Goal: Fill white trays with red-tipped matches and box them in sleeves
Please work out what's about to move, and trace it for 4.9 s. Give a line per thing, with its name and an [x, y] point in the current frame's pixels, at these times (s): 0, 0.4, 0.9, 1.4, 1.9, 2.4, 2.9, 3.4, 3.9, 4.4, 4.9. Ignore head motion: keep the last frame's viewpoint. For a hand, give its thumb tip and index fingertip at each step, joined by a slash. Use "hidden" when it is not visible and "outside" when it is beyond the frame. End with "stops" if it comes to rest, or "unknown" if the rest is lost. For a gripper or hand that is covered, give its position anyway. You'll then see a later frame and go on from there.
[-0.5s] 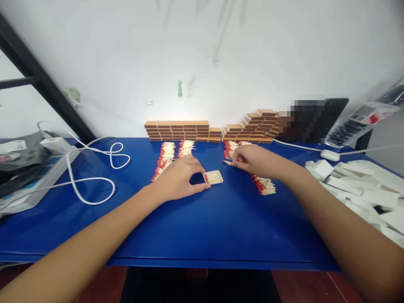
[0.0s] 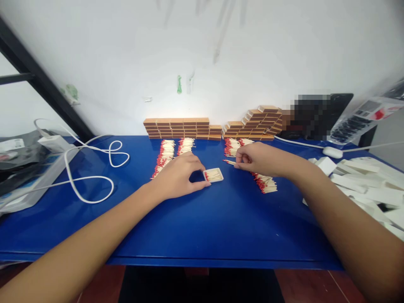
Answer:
pinch of red-tipped matches: [230, 162] [231, 164] [214, 172] hidden hidden hidden hidden hidden hidden hidden hidden
pinch of red-tipped matches: hidden hidden hidden hidden [229, 163] [214, 175] [214, 174] hidden hidden hidden hidden
pinch of red-tipped matches: hidden hidden hidden hidden hidden hidden hidden hidden [230, 156] [230, 160] [212, 173]
right hand: [237, 166]/[243, 167] [237, 165]/[241, 169] [221, 170]/[224, 175] [224, 166]/[226, 170] [234, 162]/[235, 166] [219, 173]/[222, 178] [219, 173]/[221, 177] [235, 157]/[234, 160] [233, 156]/[229, 156] [227, 158]/[235, 163] [213, 171]/[217, 175]

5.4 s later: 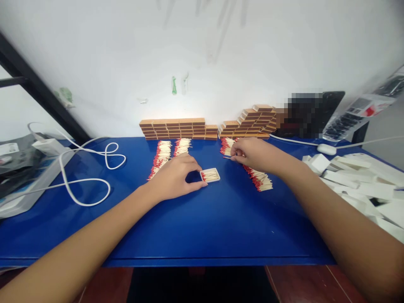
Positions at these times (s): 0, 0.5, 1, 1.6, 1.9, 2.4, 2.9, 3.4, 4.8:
pinch of red-tipped matches: hidden [228, 158] [227, 159] [209, 172] [209, 173] hidden hidden hidden hidden
right hand: [235, 156]/[235, 160] [231, 156]/[232, 159] [228, 158]/[232, 162] [212, 171]/[215, 175] [212, 169]/[214, 174] [234, 156]/[233, 159] [230, 161]/[234, 164] [230, 164]/[232, 166] [232, 156]/[232, 159]

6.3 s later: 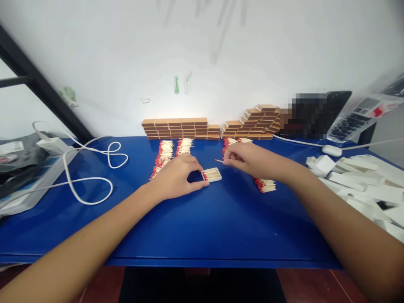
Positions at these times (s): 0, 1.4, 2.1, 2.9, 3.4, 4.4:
right hand: [223, 161]/[228, 165] [230, 158]/[232, 159] [216, 171]/[221, 175] [216, 171]/[218, 174] [219, 173]/[222, 175] [213, 167]/[220, 170]

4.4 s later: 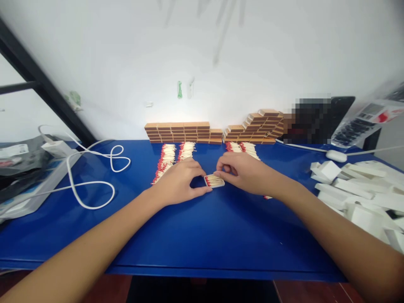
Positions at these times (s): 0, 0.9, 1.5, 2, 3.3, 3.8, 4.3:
white tray filled with matches: [215, 181] [210, 179] [202, 163] [205, 165] [201, 168] hidden hidden
orange matchbox sleeve: hidden hidden [230, 170] [223, 164] [211, 166] [226, 146] [231, 138]
left hand: [211, 190]/[206, 183] [208, 187]/[204, 180] [200, 169]/[194, 164] [203, 172]/[201, 165] [206, 179]/[202, 161] unknown
right hand: [216, 173]/[222, 176] [234, 129]/[235, 130] [229, 179]/[228, 167] [222, 173]/[221, 163] [213, 175]/[209, 162] [226, 153]/[226, 143] [230, 145]/[229, 136]

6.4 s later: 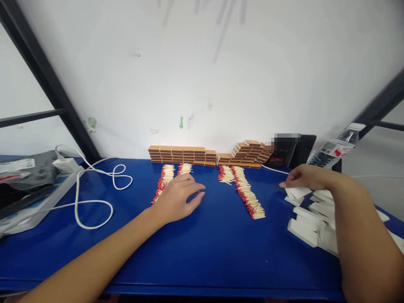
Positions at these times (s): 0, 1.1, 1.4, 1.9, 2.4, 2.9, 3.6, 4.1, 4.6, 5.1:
white cardboard tray: [297, 192] [208, 202] [208, 201] [208, 201] [208, 203] [209, 198] [209, 198] [209, 198] [207, 198] [206, 196]
red-tipped match: hidden hidden hidden [227, 183] [228, 186] [210, 197] hidden hidden hidden hidden
pinch of red-tipped matches: hidden hidden hidden hidden hidden hidden [228, 181] [222, 186] [219, 193] [221, 195]
left hand: [203, 192]/[206, 189] [207, 210]/[207, 195] [207, 210]/[207, 199] [206, 209]/[206, 199] [202, 209]/[200, 200] [205, 206]/[204, 198] [207, 207]/[206, 198] [207, 206]/[205, 198] [205, 206]/[203, 197] [204, 205]/[202, 196]
right hand: [275, 166]/[286, 173] [229, 177]/[234, 179] [233, 182]/[234, 182] [229, 181]/[231, 185] [231, 183]/[233, 188] [216, 195]/[216, 198] [230, 179]/[231, 182] [227, 184]/[228, 188] [224, 191]/[224, 191] [224, 194]/[230, 196]

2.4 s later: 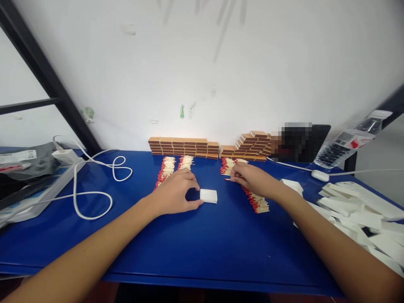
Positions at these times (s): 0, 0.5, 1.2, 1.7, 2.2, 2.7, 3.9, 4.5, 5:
white cardboard tray: [208, 196] [210, 191] [210, 192] [210, 191] [208, 191] [207, 189] [208, 186] [211, 190] [210, 192]
red-tipped match: [230, 179] [211, 191] hidden hidden hidden hidden hidden hidden hidden
pinch of red-tipped matches: hidden hidden [230, 174] [224, 180] [220, 186] [222, 188] [218, 180] [212, 190] hidden
left hand: [203, 202]/[200, 193] [206, 199]/[205, 191] [208, 200]/[207, 191] [207, 199]/[205, 191] [206, 199]/[204, 190] [205, 198]/[202, 189] [204, 193]/[205, 185] [208, 198]/[208, 190] [206, 199]/[207, 190]
right hand: [233, 176]/[235, 181] [217, 188]/[217, 192] [232, 172]/[233, 175] [229, 178]/[230, 181] [226, 184]/[226, 184] [226, 187]/[232, 189] [222, 179]/[226, 181] [215, 189]/[217, 192] [234, 174]/[235, 176]

